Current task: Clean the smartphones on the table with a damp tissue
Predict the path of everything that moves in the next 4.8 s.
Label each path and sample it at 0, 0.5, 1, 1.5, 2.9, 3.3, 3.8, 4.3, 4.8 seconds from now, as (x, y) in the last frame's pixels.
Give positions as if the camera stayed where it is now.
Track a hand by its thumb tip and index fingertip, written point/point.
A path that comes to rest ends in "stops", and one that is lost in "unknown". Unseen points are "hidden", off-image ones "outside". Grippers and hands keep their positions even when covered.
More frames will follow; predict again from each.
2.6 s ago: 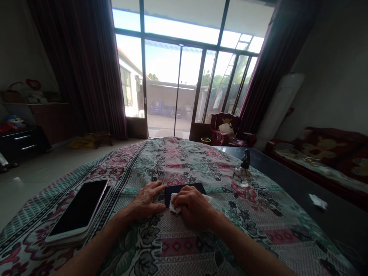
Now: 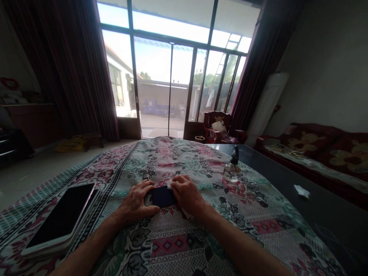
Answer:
white tissue: (170, 186) (201, 198) (173, 197) (184, 194) (165, 191) (184, 183) (165, 188) (178, 183) (168, 192)
left hand: (155, 207)/(156, 188) (156, 207)/(156, 188) (157, 207)/(158, 186) (158, 207)/(158, 187) (157, 207)/(156, 187) (157, 207)/(156, 188) (158, 207)/(156, 188) (157, 203)/(158, 192) (145, 202)/(155, 189)
right hand: (173, 187)/(170, 189) (195, 178)/(191, 180) (175, 200)/(172, 203) (184, 197)/(182, 200) (164, 201)/(163, 190) (183, 188)/(183, 181) (162, 202)/(159, 192) (171, 194)/(170, 185) (167, 202)/(163, 198)

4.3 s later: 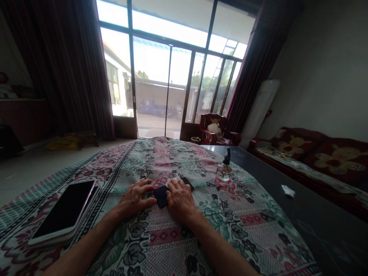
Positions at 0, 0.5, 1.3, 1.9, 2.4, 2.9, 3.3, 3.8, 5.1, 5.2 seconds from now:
white tissue: (174, 181) (165, 189) (172, 187) (179, 181) (183, 191) (170, 193) (164, 190) (157, 190) (167, 183) (173, 181)
left hand: (155, 200)/(155, 189) (143, 198)/(153, 187) (154, 200)/(156, 182) (152, 199)/(152, 179) (152, 199)/(152, 179) (148, 202)/(153, 177) stops
right hand: (168, 191)/(167, 183) (164, 197)/(160, 194) (175, 195)/(168, 189) (184, 186)/(176, 181) (189, 196)/(179, 193) (172, 203)/(164, 201) (166, 198)/(159, 195) (160, 200)/(153, 192) (171, 188)/(164, 186) (177, 185)/(170, 184)

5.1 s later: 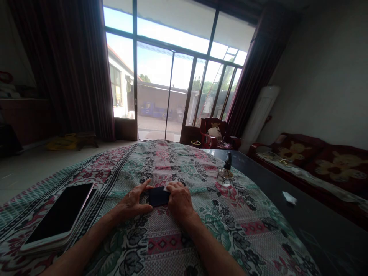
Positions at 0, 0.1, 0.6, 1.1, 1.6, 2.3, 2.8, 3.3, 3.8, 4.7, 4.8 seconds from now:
white tissue: (167, 187) (173, 185) (178, 186) (183, 192) (162, 196) (182, 186) (153, 188) (178, 183) (156, 189) (155, 191) (156, 195)
right hand: (171, 192)/(164, 190) (177, 190)/(170, 188) (186, 193)/(174, 189) (191, 203)/(179, 199) (166, 208)/(157, 206) (189, 192)/(179, 188) (155, 203)/(150, 199) (184, 188)/(175, 187) (159, 203)/(152, 198) (159, 205)/(150, 201) (160, 207)/(150, 204)

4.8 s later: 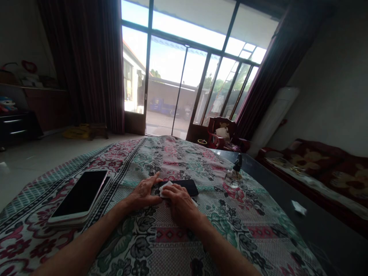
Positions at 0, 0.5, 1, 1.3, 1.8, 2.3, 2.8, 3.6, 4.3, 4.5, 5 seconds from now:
white tissue: (165, 189) (169, 194) (170, 193) (169, 194) (170, 193) (186, 184) (177, 186) (179, 186) (169, 196) (167, 188) (169, 197)
right hand: (168, 201)/(159, 197) (170, 203)/(163, 199) (171, 203)/(164, 202) (169, 204)/(163, 201) (169, 204)/(163, 198) (190, 192)/(184, 182) (176, 200)/(171, 188) (183, 192)/(175, 187) (171, 207)/(164, 205) (170, 199)/(163, 195) (170, 209)/(163, 204)

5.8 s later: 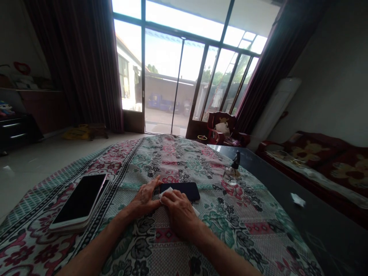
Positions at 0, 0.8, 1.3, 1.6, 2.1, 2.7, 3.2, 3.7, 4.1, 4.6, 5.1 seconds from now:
white tissue: (166, 194) (187, 183) (174, 185) (190, 184) (198, 196) (186, 190) (191, 188) (182, 188) (169, 194) (167, 189) (165, 186)
right hand: (166, 205)/(160, 203) (190, 189)/(185, 183) (175, 192)/(171, 188) (194, 189)/(187, 186) (204, 204)/(193, 199) (189, 197)/(182, 193) (193, 193)/(187, 190) (184, 195)/(177, 190) (172, 202)/(167, 201) (167, 201)/(162, 199) (164, 199)/(159, 193)

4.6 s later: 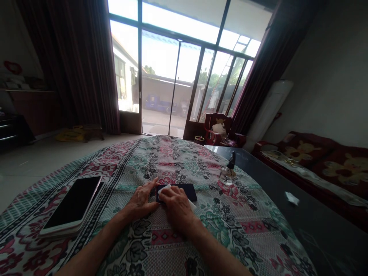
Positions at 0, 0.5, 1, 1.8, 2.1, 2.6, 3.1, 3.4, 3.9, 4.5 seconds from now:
white tissue: (164, 190) (162, 188) (165, 185) (188, 188) (168, 194) (194, 188) (172, 197) (193, 196) (179, 194) (164, 200)
right hand: (163, 203)/(159, 201) (161, 201)/(156, 195) (160, 200)/(157, 193) (187, 198)/(181, 192) (164, 216)/(163, 204) (195, 196)/(190, 194) (168, 214)/(167, 206) (194, 201)/(190, 203) (177, 207)/(173, 202) (167, 213)/(162, 205)

